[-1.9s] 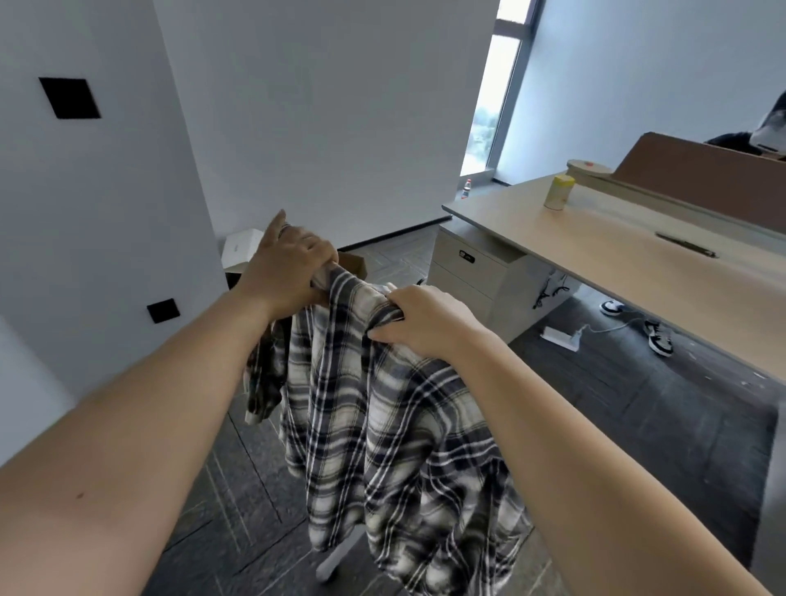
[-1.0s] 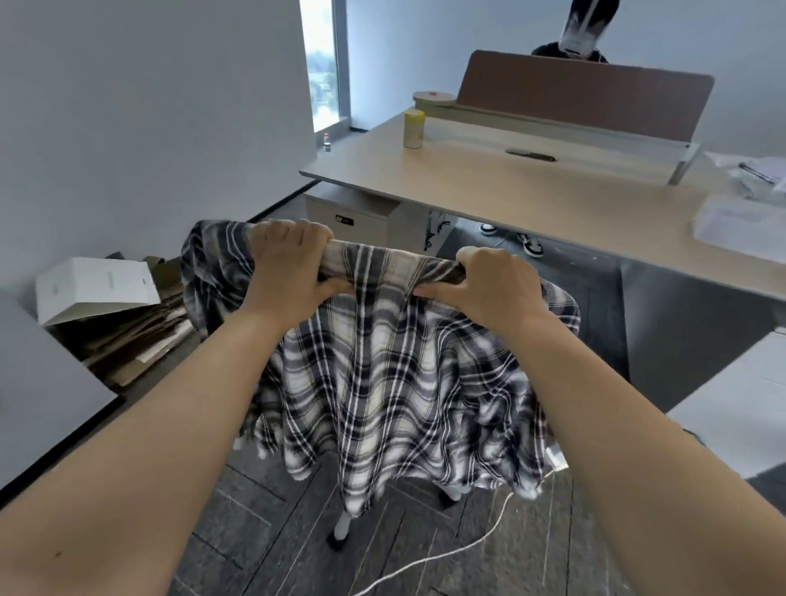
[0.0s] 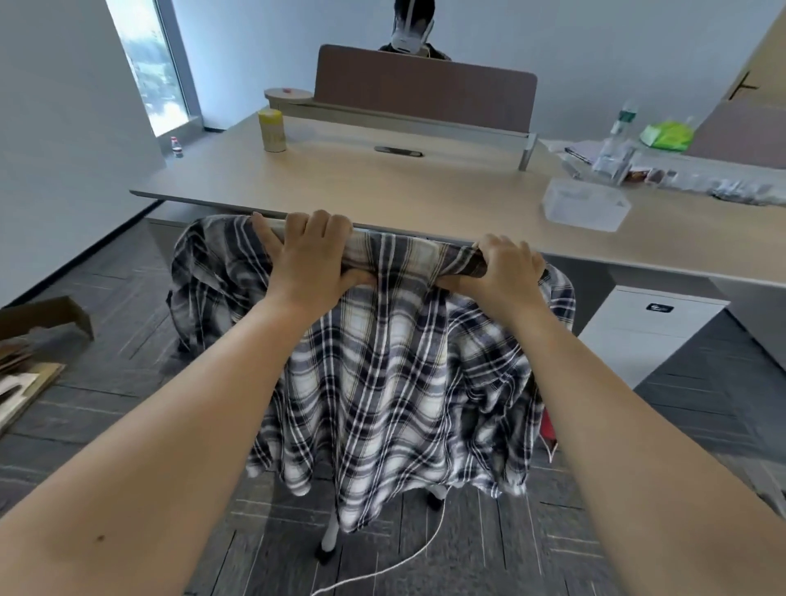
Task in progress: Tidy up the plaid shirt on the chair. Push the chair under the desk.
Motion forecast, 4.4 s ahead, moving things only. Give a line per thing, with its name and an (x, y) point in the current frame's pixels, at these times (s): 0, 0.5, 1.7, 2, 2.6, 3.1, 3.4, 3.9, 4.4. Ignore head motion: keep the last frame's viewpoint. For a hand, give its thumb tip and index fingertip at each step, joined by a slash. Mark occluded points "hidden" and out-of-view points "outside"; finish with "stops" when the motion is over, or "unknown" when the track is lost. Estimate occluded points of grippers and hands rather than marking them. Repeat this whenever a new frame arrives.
office chair draped with plaid shirt: (375, 356) (408, 317) (416, 269) (468, 296) stops
left hand: (364, 270)/(339, 233) (413, 217)/(393, 189) (433, 173)/(423, 145) (492, 188)/(493, 180) outside outside outside outside outside
right hand: (424, 273)/(480, 272) (461, 218)/(504, 215) (472, 178)/(495, 165) (533, 183)/(541, 184) outside outside outside outside outside

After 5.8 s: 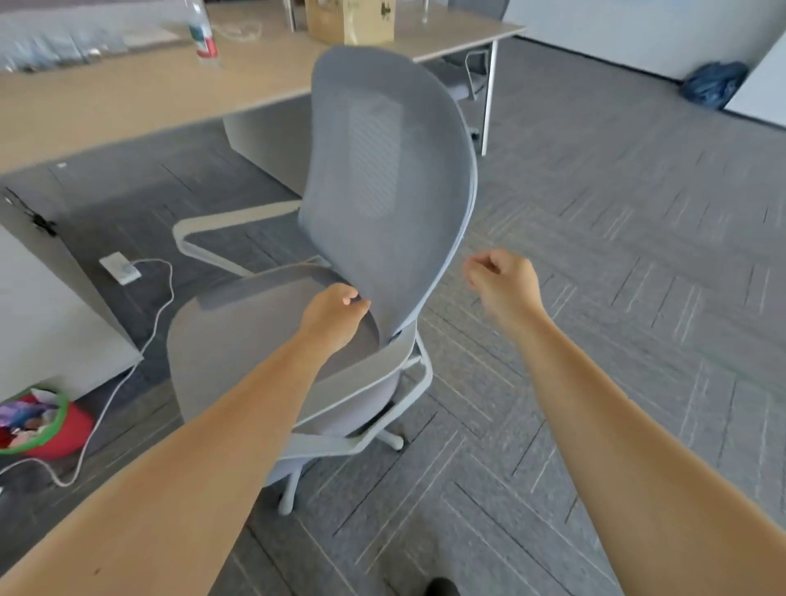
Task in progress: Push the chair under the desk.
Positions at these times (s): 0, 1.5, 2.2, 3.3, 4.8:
gray mesh-back office chair: (344, 270) (412, 289) (443, 272) (441, 232) (278, 116)
left hand: (363, 297)/(365, 298) (420, 208)/(406, 196) (440, 203)/(397, 228) (416, 156)/(369, 154) (236, 47)/(206, 43)
right hand: (469, 264)/(460, 267) (456, 129)/(422, 109) (469, 175)/(461, 143) (465, 139)/(476, 122) (286, 42)/(288, 32)

